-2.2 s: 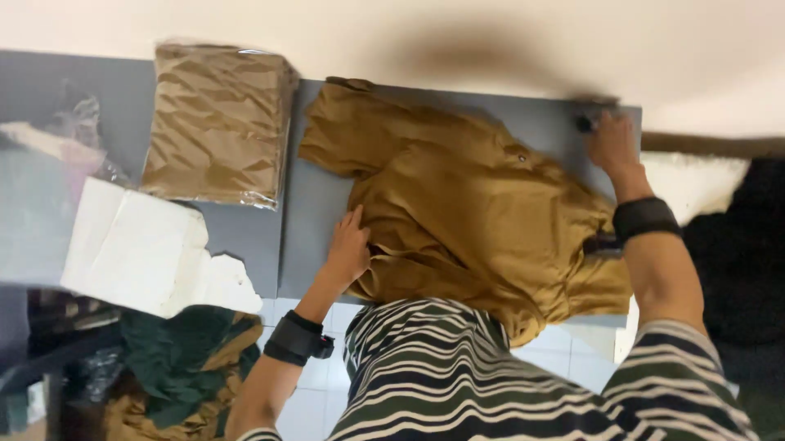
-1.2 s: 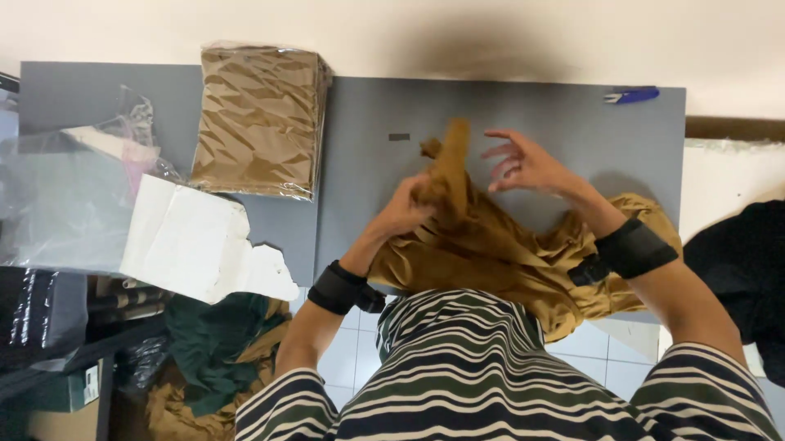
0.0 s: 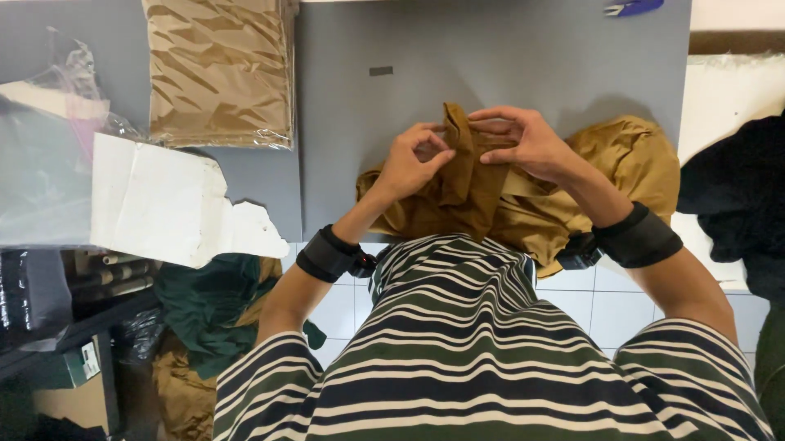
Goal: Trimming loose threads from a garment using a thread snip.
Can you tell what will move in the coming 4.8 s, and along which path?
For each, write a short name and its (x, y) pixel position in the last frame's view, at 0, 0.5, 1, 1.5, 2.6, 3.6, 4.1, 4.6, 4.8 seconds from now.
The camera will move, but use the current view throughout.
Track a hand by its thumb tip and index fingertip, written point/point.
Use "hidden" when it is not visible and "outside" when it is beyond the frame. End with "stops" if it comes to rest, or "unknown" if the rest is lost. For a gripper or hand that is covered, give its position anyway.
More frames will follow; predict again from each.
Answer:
mustard-brown shirt: (521, 190) (506, 167) (520, 183) (514, 188) (509, 171) (509, 185) (505, 185) (527, 166) (527, 164)
left hand: (450, 154)/(445, 150) (360, 62)/(347, 70) (492, 257)/(490, 250) (455, 248)/(455, 240) (396, 216)/(398, 220) (421, 135)/(419, 142) (432, 143)/(426, 125) (422, 121)/(422, 116) (433, 127)/(434, 120)
right hand: (486, 162)/(470, 119) (533, 111)/(539, 103) (541, 114)/(548, 110) (547, 125)/(553, 124) (421, 185)/(415, 155) (442, 151)/(441, 141) (448, 139)/(443, 136) (440, 171)/(449, 128) (444, 149)/(451, 121)

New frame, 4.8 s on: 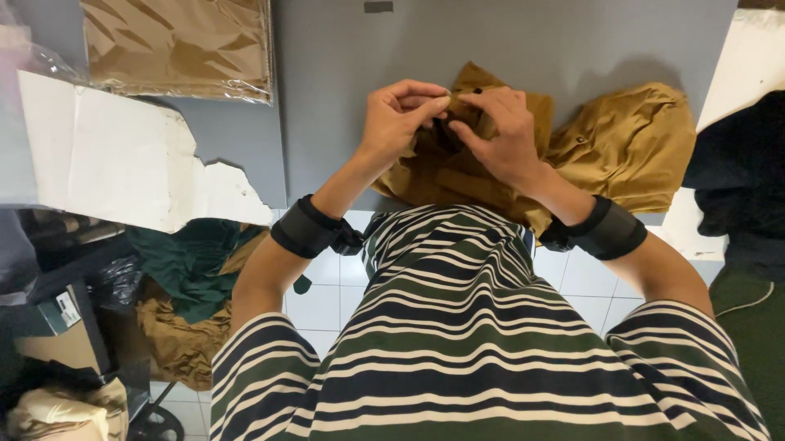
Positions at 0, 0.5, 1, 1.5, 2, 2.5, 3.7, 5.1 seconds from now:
mustard-brown shirt: (546, 153) (544, 180) (553, 158) (535, 171) (502, 147) (520, 137) (517, 116) (480, 118)
left hand: (442, 102)/(443, 93) (448, 120)/(461, 100) (457, 121)/(462, 111) (465, 126)/(469, 120) (400, 76)/(393, 78) (450, 149)/(471, 119) (407, 166)/(406, 156) (343, 173)/(348, 166)
right hand: (452, 129)/(464, 97) (473, 117)/(470, 114) (474, 129)/(473, 122) (481, 135)/(476, 118) (512, 113)/(508, 97) (620, 133)/(655, 104) (555, 205)/(567, 188) (545, 220)/(545, 210)

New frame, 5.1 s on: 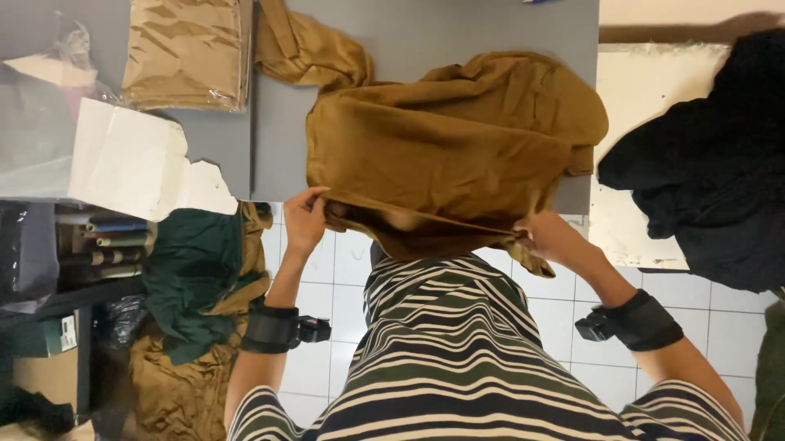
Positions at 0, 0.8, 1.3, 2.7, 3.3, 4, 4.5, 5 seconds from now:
mustard-brown shirt: (448, 153) (439, 164) (439, 154) (449, 160) (451, 166) (461, 169) (452, 184) (448, 198)
left hand: (328, 202)/(333, 196) (301, 209)/(295, 215) (379, 228)/(377, 187) (403, 196)/(416, 191) (378, 179)/(385, 164) (392, 212)/(397, 211) (367, 178)/(380, 184) (382, 168)/(392, 159)
right hand: (517, 246)/(517, 237) (571, 169)/(567, 158) (495, 193)/(482, 170) (478, 237)/(487, 228) (485, 259)/(483, 234) (516, 223)/(511, 199) (504, 229)/(509, 204) (529, 184)/(516, 180)

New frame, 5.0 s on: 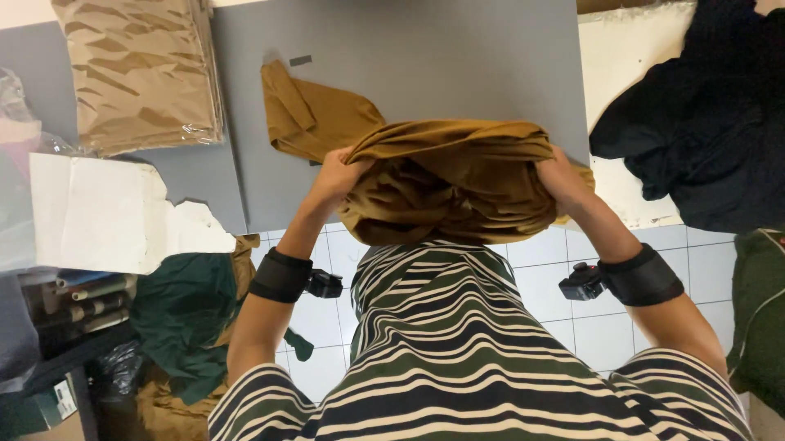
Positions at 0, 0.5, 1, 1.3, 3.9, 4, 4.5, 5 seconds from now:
mustard-brown shirt: (444, 178) (445, 176) (448, 182) (425, 164) (418, 34) (414, 37) (401, 37) (347, 97)
left hand: (371, 159)/(380, 147) (359, 146)/(374, 137) (353, 172)/(368, 144) (308, 129)/(319, 122) (260, 6)/outside (261, 12)/outside (288, 13)/outside (327, 14)/outside
right hand: (525, 150)/(511, 146) (528, 147)/(500, 150) (546, 146)/(506, 147) (524, 121)/(523, 111) unknown

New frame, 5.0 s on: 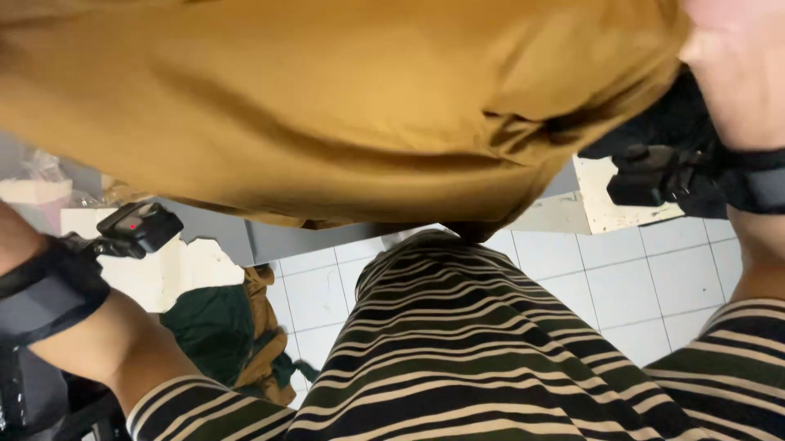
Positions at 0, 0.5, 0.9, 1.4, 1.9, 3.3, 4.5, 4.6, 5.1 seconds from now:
mustard-brown shirt: (356, 110) (376, 128) (369, 109) (372, 133) (390, 145) (409, 117) (420, 108) (417, 110) (404, 114)
left hand: (333, 40)/outside (381, 137)/(368, 98) (439, 136)/(428, 92) (445, 125)/(431, 84) (482, 167)/(488, 154) (533, 135)/(531, 116) (541, 110)/(519, 37) (542, 111)/(521, 33) (538, 107)/(528, 31)
right hand: (716, 28)/(698, 28) (510, 120)/(511, 120) (503, 139)/(512, 136) (516, 173)/(516, 174) (522, 168)/(519, 150) (572, 94)/(567, 73) (556, 100)/(562, 85) (557, 97)/(560, 85) (574, 76)/(569, 80)

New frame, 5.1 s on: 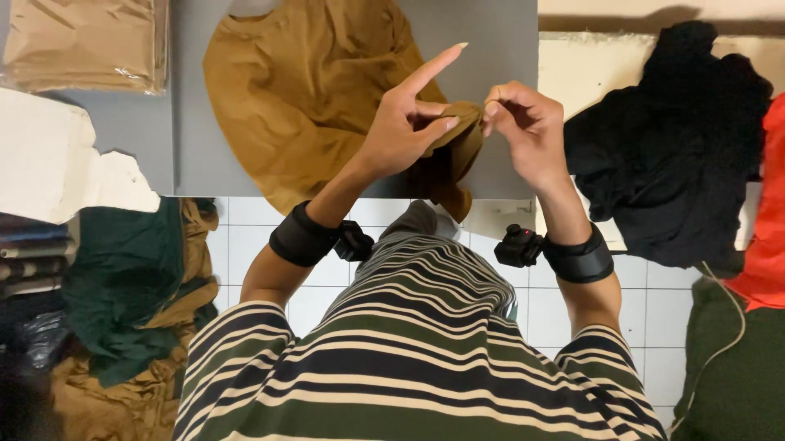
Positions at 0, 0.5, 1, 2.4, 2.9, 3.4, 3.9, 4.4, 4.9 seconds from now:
mustard-brown shirt: (321, 98) (314, 98) (303, 92) outside outside outside (376, 21) (382, 39) (371, 63)
blue thread snip: hidden outside (458, 32) outside outside outside outside (557, 62) (551, 65)
left hand: (451, 125)/(451, 48) (432, 107)/(442, 49) (434, 100)/(436, 48) (472, 22)/outside (482, 29)/outside (490, 48)/outside (472, 67)/outside (492, 83)/outside (482, 88)/outside
right hand: (490, 104)/(487, 107) (494, 32)/(497, 21) (469, 44)/(465, 32) (517, 42)/outside (511, 39)/outside (507, 41)/outside (570, 39)/outside (521, 94)/(560, 48) (524, 80)/(557, 43)

